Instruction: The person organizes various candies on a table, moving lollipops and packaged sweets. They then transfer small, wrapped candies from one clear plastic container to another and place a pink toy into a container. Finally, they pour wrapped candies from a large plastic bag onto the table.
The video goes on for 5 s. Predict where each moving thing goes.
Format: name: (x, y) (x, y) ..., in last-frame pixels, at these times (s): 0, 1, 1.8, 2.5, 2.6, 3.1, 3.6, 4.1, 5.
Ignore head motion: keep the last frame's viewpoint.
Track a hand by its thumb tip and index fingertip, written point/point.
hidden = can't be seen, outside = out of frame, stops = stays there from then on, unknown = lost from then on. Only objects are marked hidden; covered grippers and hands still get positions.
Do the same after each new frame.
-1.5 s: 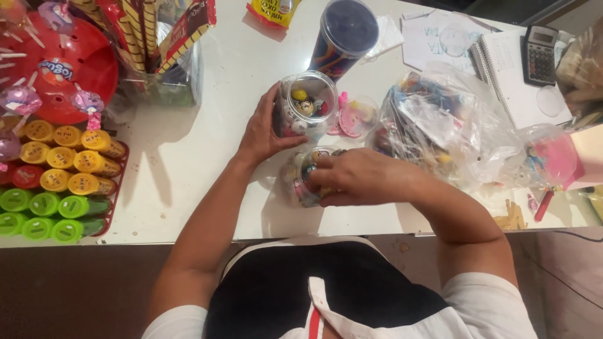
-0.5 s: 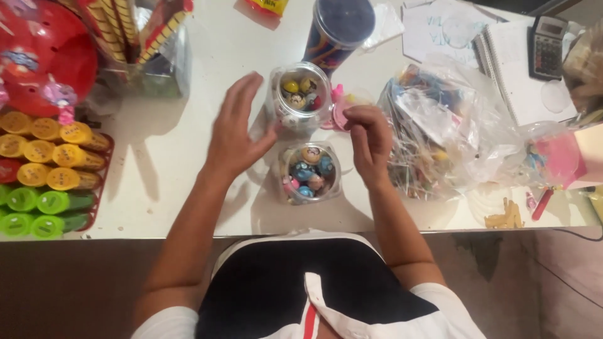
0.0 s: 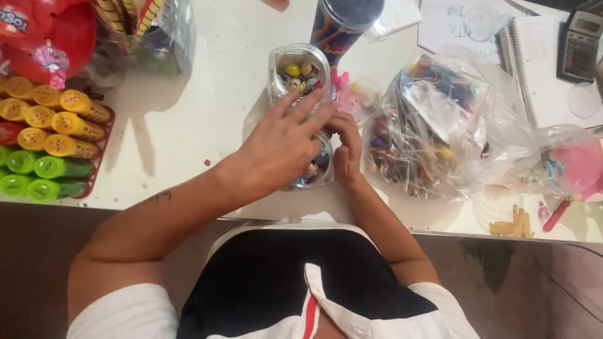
light blue wrapped candy ball: (298, 147) (311, 122) (281, 71) stops
left hand: (312, 159)/(314, 142) (310, 151)/(303, 120) (307, 161)/(301, 152) (303, 157)/(302, 143) (301, 159)/(302, 147) (302, 154)/(294, 147) (300, 153)/(306, 145) (295, 62)/(308, 59) (305, 166)/(306, 139)
right hand: (346, 154)/(319, 117) (344, 146)/(322, 123) (343, 146)/(321, 115) (341, 146)/(320, 116) (341, 145)/(321, 116) (339, 144)/(320, 116) (341, 145)/(320, 116) (343, 141)/(324, 120) (338, 144)/(319, 117)

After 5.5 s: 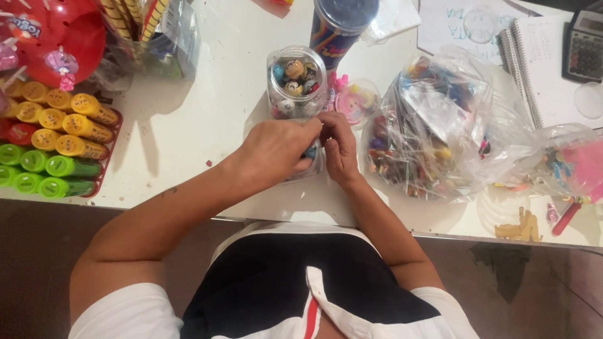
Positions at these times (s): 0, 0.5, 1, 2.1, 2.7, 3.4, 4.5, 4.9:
blue wrapped candy ball: (310, 151) (307, 75) (304, 88) stops
left hand: (307, 159)/(307, 136) (303, 91)/(305, 65) (295, 113)/(293, 103) (295, 148)/(298, 140) (284, 88)/(300, 76) (283, 143)/(284, 151) (293, 66)/(297, 64) (228, 141)/(221, 119)

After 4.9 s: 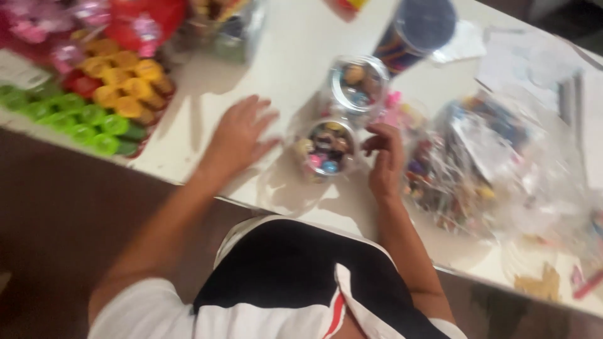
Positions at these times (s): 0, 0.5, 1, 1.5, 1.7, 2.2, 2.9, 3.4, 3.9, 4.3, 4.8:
left hand: (278, 135)/(276, 113) (284, 120)/(285, 94) (363, 84)/(365, 76) (332, 138)/(326, 145) (332, 140)/(330, 152) (334, 149)/(335, 143) (342, 79)/(350, 88) (341, 143)/(341, 144) (340, 153)/(338, 150) (342, 144)/(334, 153) (339, 141)/(333, 153)

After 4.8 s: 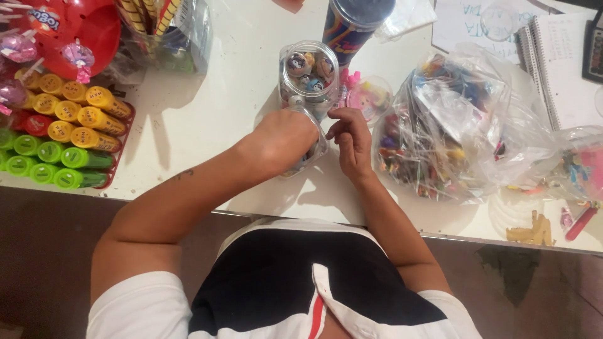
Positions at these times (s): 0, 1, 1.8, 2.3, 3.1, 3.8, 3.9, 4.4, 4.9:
blue wrapped candy ball: (298, 159) (298, 159) (298, 159) (298, 159) hidden hidden hidden hidden (318, 66)
left hand: (302, 133)/(298, 146) (305, 133)/(297, 129) (302, 80)/(298, 86) (299, 126)/(294, 127) (306, 156)/(297, 146) (296, 150)/(291, 143) (294, 148)/(290, 142) (293, 158)/(293, 146) (309, 75)/(318, 45)

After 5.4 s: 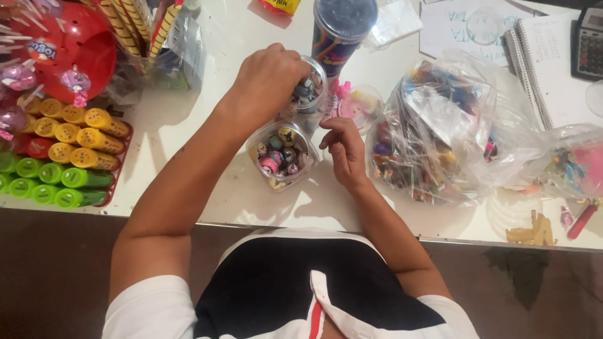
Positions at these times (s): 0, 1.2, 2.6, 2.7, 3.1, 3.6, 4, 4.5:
clear plastic candy jar (fuller): (301, 89) (301, 89) (277, 94) stops
clear plastic candy jar: (284, 155) (284, 155) (284, 155) (284, 155) (284, 155) (284, 155) (271, 163) (280, 160)
blue wrapped candy ball: (303, 89) (283, 92) stops
left hand: (285, 95)/(296, 82) (285, 221)/(284, 135) (257, 126)/(249, 77) (259, 127)/(248, 77) (266, 125)/(250, 80) (257, 137)/(250, 82) (264, 209)/(280, 135) (269, 187)/(287, 132)
right hand: (339, 144)/(323, 128) (324, 140)/(336, 111) (279, 130)/(295, 59) (279, 131)/(296, 59) (299, 125)/(307, 66) (266, 185)/(271, 179) (277, 184)/(289, 179) (284, 175)/(296, 175)

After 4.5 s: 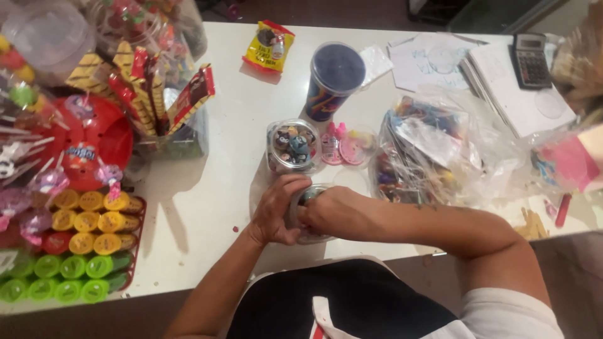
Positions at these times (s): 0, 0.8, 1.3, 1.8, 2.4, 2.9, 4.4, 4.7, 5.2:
pink wrapped candy ball: hidden (313, 143) (294, 131) (292, 133) (293, 133) (295, 133) stops
purple wrapped candy ball: hidden hidden hidden hidden hidden hidden (321, 136) (317, 141) (309, 147)
right hand: (309, 222)/(319, 219) (322, 155)/(318, 145) (311, 136)/(298, 129) (299, 139)/(295, 133) (300, 139)/(293, 136) (301, 142)/(294, 138) (307, 154)/(313, 137) (298, 158)/(305, 145) (315, 149)/(309, 144)

